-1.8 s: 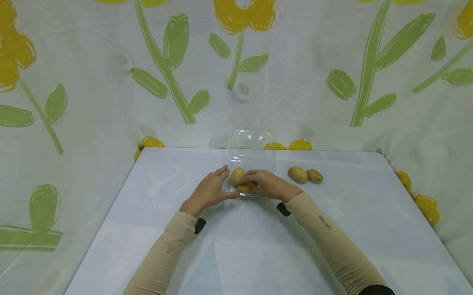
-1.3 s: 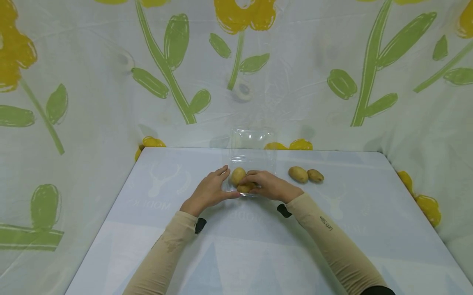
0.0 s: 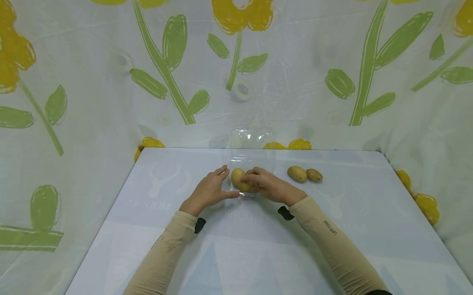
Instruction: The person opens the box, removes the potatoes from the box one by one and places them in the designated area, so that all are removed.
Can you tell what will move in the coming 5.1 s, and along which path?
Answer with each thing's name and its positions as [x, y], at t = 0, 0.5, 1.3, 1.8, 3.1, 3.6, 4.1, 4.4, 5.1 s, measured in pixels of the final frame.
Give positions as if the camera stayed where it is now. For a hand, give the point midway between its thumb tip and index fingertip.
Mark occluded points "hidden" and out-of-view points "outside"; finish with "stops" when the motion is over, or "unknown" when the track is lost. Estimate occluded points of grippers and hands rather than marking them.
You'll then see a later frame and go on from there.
oval yellow potato: [247, 186] [248, 183] [258, 176] [269, 174] [311, 177] [313, 182] [314, 183] [313, 184] [312, 187]
right hand: [245, 188] [246, 185] [255, 178] [267, 177] [309, 181] [311, 184] [312, 186] stops

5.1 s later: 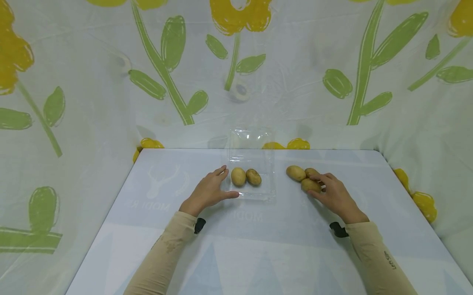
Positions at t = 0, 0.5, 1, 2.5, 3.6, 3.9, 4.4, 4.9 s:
right hand: [310, 187] [311, 186] [310, 184] [268, 165] [248, 174] [247, 177] stops

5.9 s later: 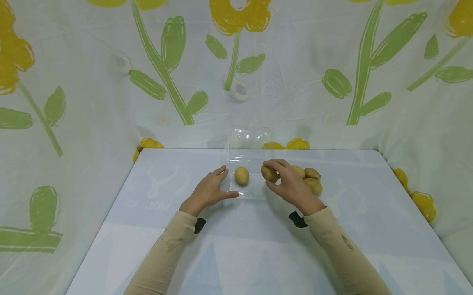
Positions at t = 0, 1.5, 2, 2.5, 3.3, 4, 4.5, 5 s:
brownish spotted potato: [269, 173] [313, 200] stops
right hand: [264, 174] [308, 200] [310, 202] [310, 202] [307, 204] [310, 202] [311, 201] [310, 197]

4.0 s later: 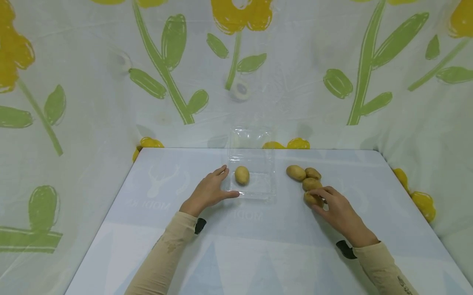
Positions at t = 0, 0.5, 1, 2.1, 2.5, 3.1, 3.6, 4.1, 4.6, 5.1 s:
pale yellow potato: [242, 175] [242, 175] [242, 175] [242, 175] [242, 175] [242, 175] [242, 178] [246, 178] [250, 176] [254, 175]
right hand: [311, 202] [312, 201] [311, 197] [268, 174] [254, 168] [239, 172] [236, 177] [240, 182] [247, 177] [252, 178]

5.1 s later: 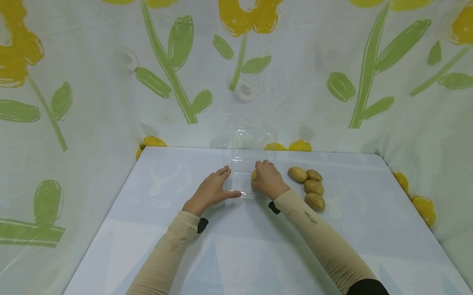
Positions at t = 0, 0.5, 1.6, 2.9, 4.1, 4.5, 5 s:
pale yellow potato: [256, 175] [255, 179] [263, 176] [307, 204] [319, 217] stops
right hand: [254, 178] [252, 180] [258, 178] [301, 205] [315, 218] stops

